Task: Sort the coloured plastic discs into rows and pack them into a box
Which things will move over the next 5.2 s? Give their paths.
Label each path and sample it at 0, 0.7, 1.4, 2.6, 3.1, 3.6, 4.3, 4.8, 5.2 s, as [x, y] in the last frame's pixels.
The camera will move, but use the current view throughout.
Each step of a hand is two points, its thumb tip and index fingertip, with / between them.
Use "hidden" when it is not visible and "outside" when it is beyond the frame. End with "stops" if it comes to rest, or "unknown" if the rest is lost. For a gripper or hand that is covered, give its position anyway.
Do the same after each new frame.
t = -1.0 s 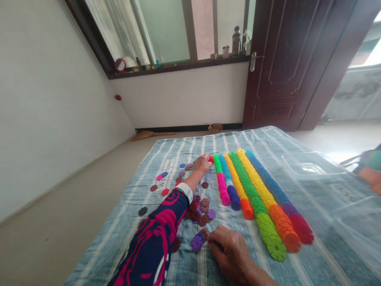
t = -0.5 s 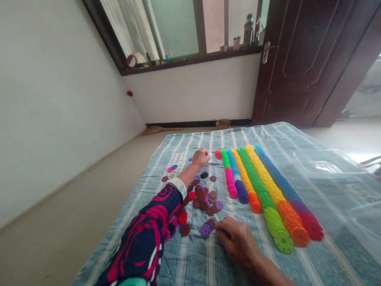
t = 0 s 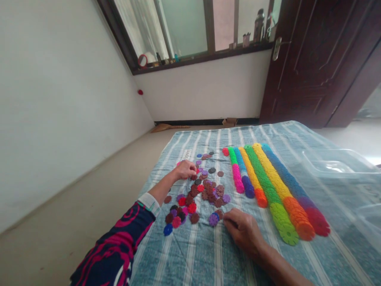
red plastic disc: [201, 188] [201, 188] [202, 189] [215, 163] [226, 150] [226, 151] stops
left hand: [194, 174]/[195, 176] [197, 173]/[194, 175] [201, 189]/[200, 188] [215, 166]/[212, 165] [224, 155]/[224, 153] [223, 154]/[224, 153] [197, 159]/[198, 160] [183, 176]/[181, 179] [184, 178]/[182, 178]

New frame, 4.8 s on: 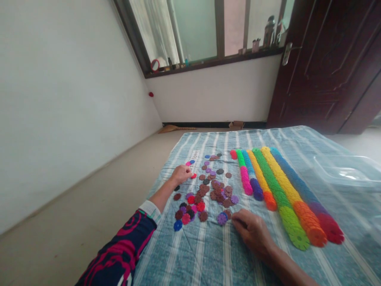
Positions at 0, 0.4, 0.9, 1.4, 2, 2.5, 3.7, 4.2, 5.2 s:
red plastic disc: [193, 176] [193, 176] [184, 172] stops
pink plastic disc: [188, 164] [188, 164] [188, 164] [188, 164] [188, 164] [188, 163] [251, 188] [251, 189] [250, 193]
left hand: [192, 175]/[190, 177] [193, 176]/[190, 176] [183, 172]/[180, 172] [183, 172]/[181, 173] [188, 167]/[187, 165] [189, 166]/[186, 164] [247, 189]/[247, 190] [243, 190]/[244, 190] [194, 186]/[194, 188]

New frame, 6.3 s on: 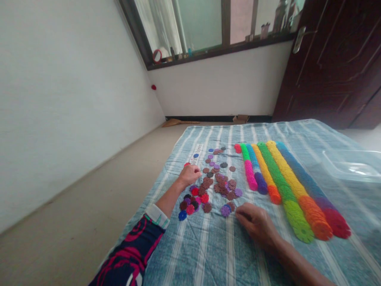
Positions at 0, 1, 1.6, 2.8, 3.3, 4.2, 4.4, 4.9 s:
red plastic disc: [187, 164] [187, 164] hidden [208, 158] [237, 146] stops
left hand: [200, 174]/[200, 176] [203, 171]/[204, 172] [199, 170]/[201, 168] [205, 159]/[205, 160] [233, 149]/[236, 149] [234, 150]/[234, 149] [235, 150]/[235, 149] [216, 159]/[216, 161]

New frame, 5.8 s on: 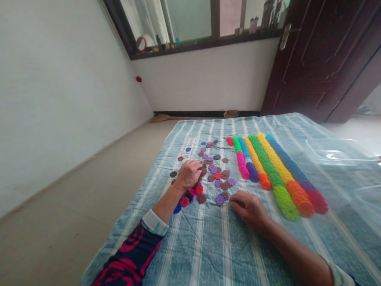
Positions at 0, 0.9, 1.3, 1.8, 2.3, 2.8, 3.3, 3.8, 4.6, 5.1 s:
red plastic disc: [218, 176] [216, 168] [226, 147] [229, 142] stops
left hand: [200, 171]/[205, 170] [212, 167]/[213, 169] [223, 146]/[224, 148] [225, 142]/[227, 144] [225, 142]/[226, 144] [220, 145]/[220, 145] [224, 144]/[225, 145] [223, 143]/[223, 144] [188, 187]/[189, 187] [186, 181]/[184, 182]
right hand: [233, 202]/[232, 207] [233, 202]/[230, 206] [239, 207]/[237, 211] [238, 207]/[236, 212] [237, 209]/[235, 213] [237, 208]/[236, 214] [238, 208]/[236, 213] [237, 208]/[235, 213] [239, 209]/[238, 215] [239, 210]/[238, 215]

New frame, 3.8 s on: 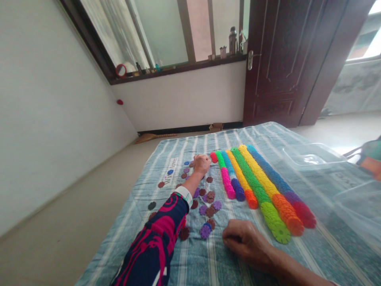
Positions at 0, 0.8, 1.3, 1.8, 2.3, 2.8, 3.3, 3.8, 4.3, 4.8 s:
red plastic disc: hidden [172, 219] [168, 217] [206, 170] [214, 159] [215, 159] [215, 159] [215, 159] [215, 162] [215, 162]
left hand: [208, 161]/[209, 162] [171, 222]/[173, 221] [169, 214]/[167, 216] [204, 170]/[205, 171] [212, 160]/[214, 159] [208, 161]/[210, 159] [208, 164]/[211, 163] [212, 162]/[214, 161] [185, 187]/[187, 189] [186, 208]/[184, 210]

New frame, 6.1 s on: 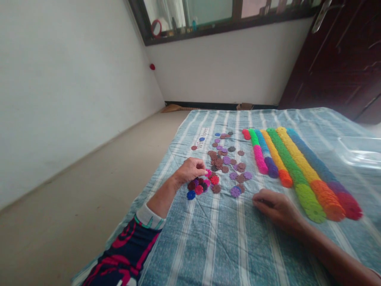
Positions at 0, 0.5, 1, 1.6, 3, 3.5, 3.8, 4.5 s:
pink plastic disc: [208, 173] [248, 195] [247, 196] [264, 168] stops
pink plastic disc: [207, 183] [207, 183] [207, 183] [207, 183] [207, 183] [207, 182] [209, 183] [234, 185]
left hand: [208, 173]/[204, 174] [244, 196]/[243, 200] [243, 195]/[243, 200] [213, 168]/[211, 172] [198, 181]/[200, 184] [204, 185]/[204, 184] [208, 183]/[207, 183] [230, 184]/[230, 187]
right hand: [255, 202]/[254, 207] [252, 193]/[249, 195] [252, 195]/[249, 201] [267, 167]/[264, 169] [244, 186]/[244, 190] [243, 185]/[244, 189] [243, 185]/[246, 191] [235, 185]/[232, 186]

